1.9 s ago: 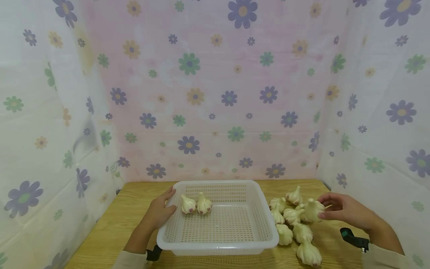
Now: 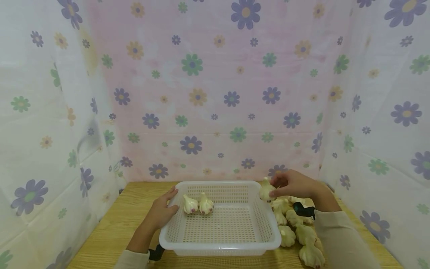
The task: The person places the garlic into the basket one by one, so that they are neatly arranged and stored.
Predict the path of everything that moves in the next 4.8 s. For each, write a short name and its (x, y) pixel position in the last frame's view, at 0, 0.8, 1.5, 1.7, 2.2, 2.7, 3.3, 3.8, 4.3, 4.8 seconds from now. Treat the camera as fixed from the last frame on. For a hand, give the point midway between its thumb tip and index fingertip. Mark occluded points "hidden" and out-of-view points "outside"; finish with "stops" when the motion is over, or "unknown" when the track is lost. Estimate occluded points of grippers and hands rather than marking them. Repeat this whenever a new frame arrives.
garlic bulb: (267, 191) (243, 193) (228, 197) (225, 198) (225, 204) (223, 205) stops
right hand: (275, 190) (250, 191) (234, 198) (232, 199) (232, 203) (230, 204) (228, 204) (227, 204) (227, 203) (227, 198)

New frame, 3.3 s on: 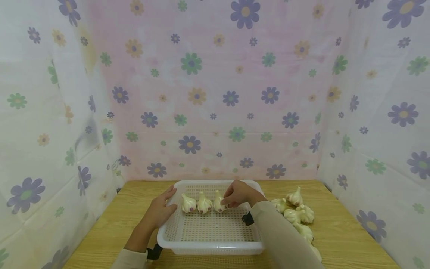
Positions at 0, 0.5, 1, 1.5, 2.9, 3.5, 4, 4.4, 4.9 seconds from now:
right hand: (226, 203) (226, 203) (225, 202) (225, 197) (260, 180) (287, 184) (299, 186) (307, 192) (313, 201)

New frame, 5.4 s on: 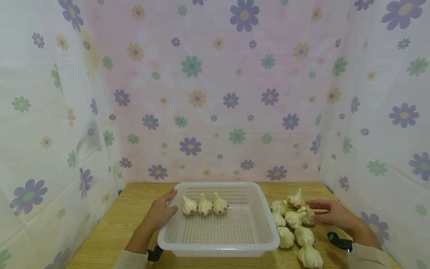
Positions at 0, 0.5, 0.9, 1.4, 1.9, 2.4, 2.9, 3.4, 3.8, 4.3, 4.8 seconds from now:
garlic bulb: (306, 215) (306, 215) (306, 215) (306, 215) (307, 213) (308, 205) (308, 200) (301, 195) (292, 189) (278, 183) (260, 181)
right hand: (314, 210) (312, 213) (312, 213) (313, 213) (315, 211) (317, 205) (314, 197) (308, 191) (299, 185) (284, 180) (268, 185)

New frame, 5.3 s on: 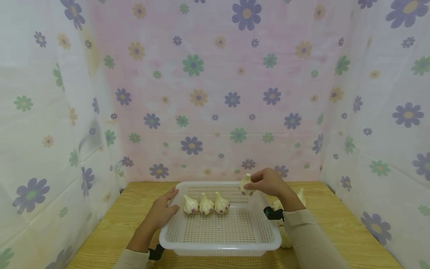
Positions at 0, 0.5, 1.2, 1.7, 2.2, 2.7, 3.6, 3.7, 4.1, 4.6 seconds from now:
garlic bulb: (247, 186) (241, 192) (238, 201) (237, 204) (238, 206) stops
right hand: (254, 187) (244, 191) (240, 200) (244, 203) (244, 203) (239, 199) (252, 181) (257, 180) (276, 174) (298, 180)

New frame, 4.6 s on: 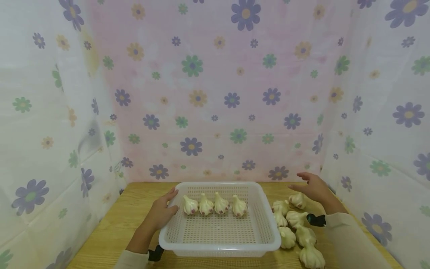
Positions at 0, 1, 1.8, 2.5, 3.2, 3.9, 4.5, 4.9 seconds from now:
garlic bulb: (298, 200) (298, 200) (298, 199) (295, 188) (283, 179) (268, 172) (252, 173) (238, 178)
right hand: (297, 181) (304, 198) (304, 199) (299, 190) (286, 180) (272, 173) (255, 174) (241, 179)

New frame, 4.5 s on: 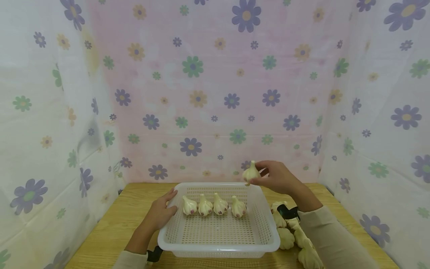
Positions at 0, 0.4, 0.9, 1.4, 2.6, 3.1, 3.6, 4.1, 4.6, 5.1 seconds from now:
garlic bulb: (251, 174) (238, 179) (222, 190) (208, 198) (190, 218) stops
right hand: (254, 175) (241, 180) (223, 189) (212, 199) (195, 217) (195, 219) (194, 219) (194, 216) (197, 207) (213, 198)

